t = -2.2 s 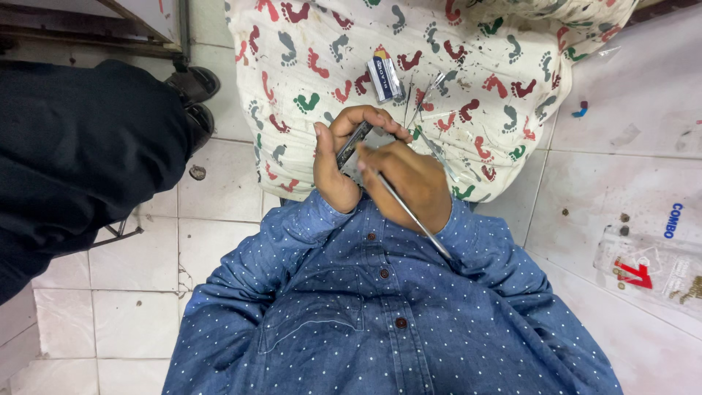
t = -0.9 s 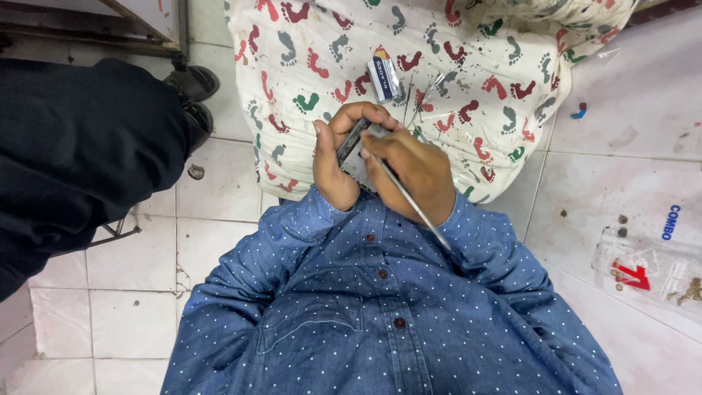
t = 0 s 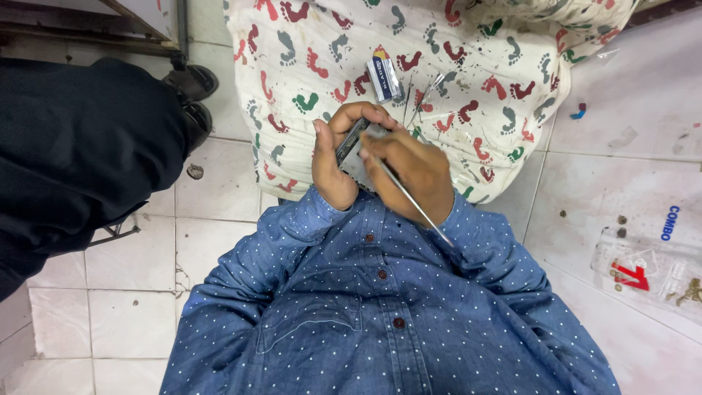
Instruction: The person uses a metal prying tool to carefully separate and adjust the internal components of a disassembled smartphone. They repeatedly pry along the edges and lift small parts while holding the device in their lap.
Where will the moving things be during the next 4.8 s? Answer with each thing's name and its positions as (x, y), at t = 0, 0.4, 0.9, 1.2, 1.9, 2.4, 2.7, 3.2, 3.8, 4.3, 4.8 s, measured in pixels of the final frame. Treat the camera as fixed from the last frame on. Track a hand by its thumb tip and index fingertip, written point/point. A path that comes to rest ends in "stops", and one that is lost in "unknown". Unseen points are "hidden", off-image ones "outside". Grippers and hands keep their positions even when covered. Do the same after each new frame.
disassembled Samsung smartphone frame: (360, 161) (363, 147) (375, 148) (360, 146) (358, 158) (352, 157) (360, 172) (367, 213) (370, 216) (376, 218) (380, 226)
metal scalpel-like prying tool: (408, 195) (403, 199) (396, 216) (403, 203) (411, 193) (404, 187) (415, 193) (460, 213) (483, 195) (459, 255) (462, 231)
left hand: (307, 120)/(375, 118) (303, 120)/(371, 121) (308, 120)/(378, 122) (306, 121)/(376, 120) (299, 120)/(378, 101) (294, 114)/(375, 105) (274, 110)/(378, 109) (288, 110)/(403, 104) (302, 115)/(406, 106) (323, 118)/(401, 152) (412, 182)/(411, 171)
right hand: (365, 154)/(362, 139) (359, 167)/(356, 153) (364, 164)/(363, 153) (360, 165)/(357, 151) (362, 157)/(363, 143) (358, 150)/(356, 137) (378, 155)/(378, 136) (415, 172)/(420, 149) (444, 150)/(438, 157) (411, 210)/(402, 178) (415, 202)/(433, 196)

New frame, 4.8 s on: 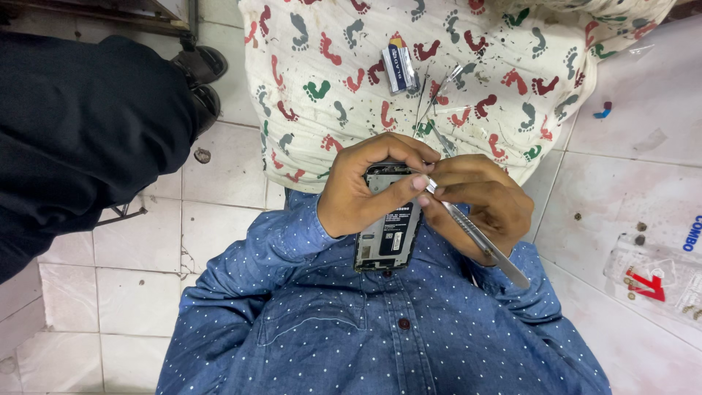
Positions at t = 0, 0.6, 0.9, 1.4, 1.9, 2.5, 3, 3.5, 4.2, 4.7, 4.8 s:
disassembled Samsung smartphone frame: (387, 223) (402, 215) (417, 222) (425, 229) (426, 231) (428, 234) (421, 241) (425, 240) (418, 239) (415, 245) (415, 248)
metal scalpel-like prying tool: (473, 230) (486, 226) (507, 219) (537, 247) (543, 263) (529, 266) (533, 232) (539, 193) (529, 210) (530, 192) (530, 197)
left hand: (423, 179)/(422, 167) (366, 139)/(425, 124) (429, 190)/(441, 162) (426, 204)/(438, 183) (429, 210)/(442, 190) (426, 204)/(440, 189) (428, 199)/(439, 179) (430, 199)/(443, 151) (422, 193)/(434, 139) (425, 195)/(442, 157) (424, 197)/(443, 159)
right hand: (424, 199)/(444, 193) (434, 213)/(454, 196) (455, 207)/(470, 187) (469, 231)/(485, 219) (466, 240)/(485, 226) (464, 235)/(480, 226) (474, 210)/(480, 204) (481, 193)/(482, 194) (470, 199)/(472, 195) (471, 193)/(481, 198) (471, 196)/(472, 195)

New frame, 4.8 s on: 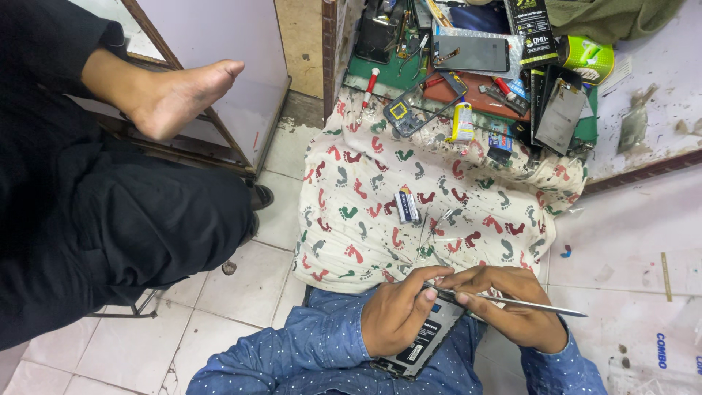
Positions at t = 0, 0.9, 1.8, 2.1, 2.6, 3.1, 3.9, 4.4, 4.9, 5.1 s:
disassembled Samsung smartphone frame: (426, 332) (430, 338) (445, 325) (441, 331) (433, 323) (422, 321) (425, 321) (421, 319) (380, 318) (380, 328)
metal scalpel-like prying tool: (509, 302) (502, 264) (512, 281) (506, 297) (489, 307) (485, 300) (483, 310) (472, 304) (430, 296) hidden
left hand: (432, 290)/(444, 265) (439, 301)/(447, 264) (444, 299)/(448, 264) (448, 311)/(446, 263) (442, 312)/(440, 260) (426, 284)/(432, 278) (433, 293)/(441, 285) (433, 289)/(441, 281) (409, 292)/(412, 278) (405, 301)/(409, 287)
right hand: (466, 299)/(467, 298) (465, 286)/(464, 290) (467, 296)/(466, 296) (462, 300)/(463, 302) (453, 299)/(456, 301) (486, 302)/(484, 280) (487, 316)/(474, 295) (480, 309)/(469, 293) (444, 315)/(417, 292) (452, 325)/(419, 296)

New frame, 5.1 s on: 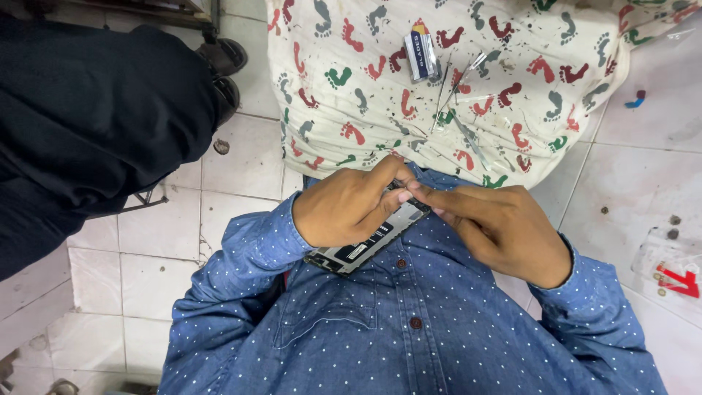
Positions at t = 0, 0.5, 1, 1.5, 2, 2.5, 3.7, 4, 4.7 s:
right hand: (463, 220)/(421, 190) (443, 218)/(417, 192) (451, 215)/(414, 190) (452, 216)/(409, 196) (457, 212)/(409, 193) (453, 221)/(415, 193) (445, 225)/(413, 193) (422, 218)/(410, 195) (418, 215)/(412, 191)

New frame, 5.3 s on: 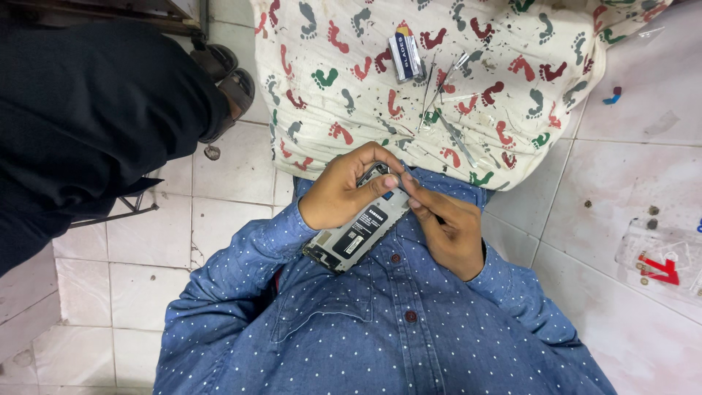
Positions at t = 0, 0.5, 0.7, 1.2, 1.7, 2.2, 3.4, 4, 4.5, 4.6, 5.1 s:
disassembled Samsung smartphone frame: (358, 222) (356, 224) (355, 225) (362, 232) (364, 234) (361, 232) (355, 232) (358, 231) (363, 214) (371, 203) (379, 199)
metal scalpel-like prying tool: hidden hidden hidden hidden hidden hidden hidden (423, 183) (438, 177) (431, 173) (437, 154)
left hand: (397, 179)/(402, 170) (395, 186)/(399, 169) (396, 189)/(398, 170) (402, 197)/(413, 169) (402, 196)/(409, 181) (399, 195)/(406, 179) (390, 189)/(392, 180) (397, 201)/(398, 184) (394, 182)/(396, 148) (401, 165)/(395, 140) (385, 134)/(397, 136)
right hand: (413, 202)/(408, 182) (420, 209)/(410, 184) (419, 209)/(409, 183) (441, 214)/(410, 184) (435, 208)/(413, 186) (425, 205)/(408, 185) (426, 194)/(400, 180) (426, 190)/(398, 178) (422, 191)/(417, 162) (422, 187)/(417, 160) (423, 169)/(420, 154)

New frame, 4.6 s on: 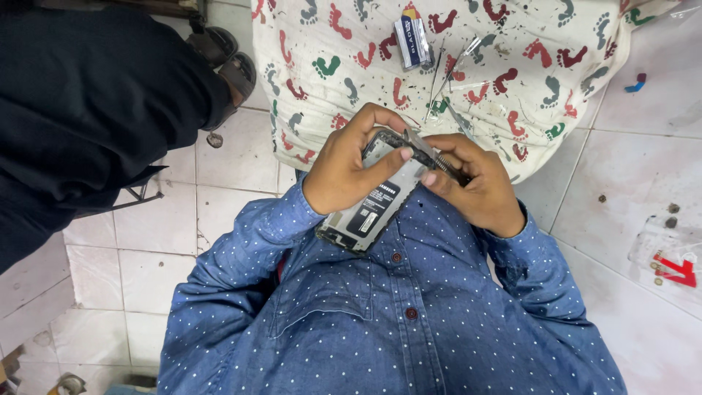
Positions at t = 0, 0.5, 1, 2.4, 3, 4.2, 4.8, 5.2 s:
disassembled Samsung smartphone frame: (374, 194) (383, 189) (384, 191) (381, 193) (377, 193) (369, 204) stops
metal scalpel-like prying tool: (439, 162) (445, 142) (449, 148) (443, 153) (443, 154) (430, 161) (428, 165) (427, 166)
left hand: (406, 155)/(401, 128) (389, 121)/(403, 123) (387, 142)/(387, 125) (393, 161)/(394, 149) (396, 145)/(397, 126) (387, 153)/(387, 144) (382, 157)/(373, 152) (373, 160)/(378, 151)
right hand: (428, 178)/(424, 148) (430, 158)/(427, 141) (432, 163)/(430, 147) (426, 165)/(425, 152) (424, 167)/(425, 154) (414, 177)/(413, 166) (412, 176)/(421, 176) (411, 177)/(426, 182)

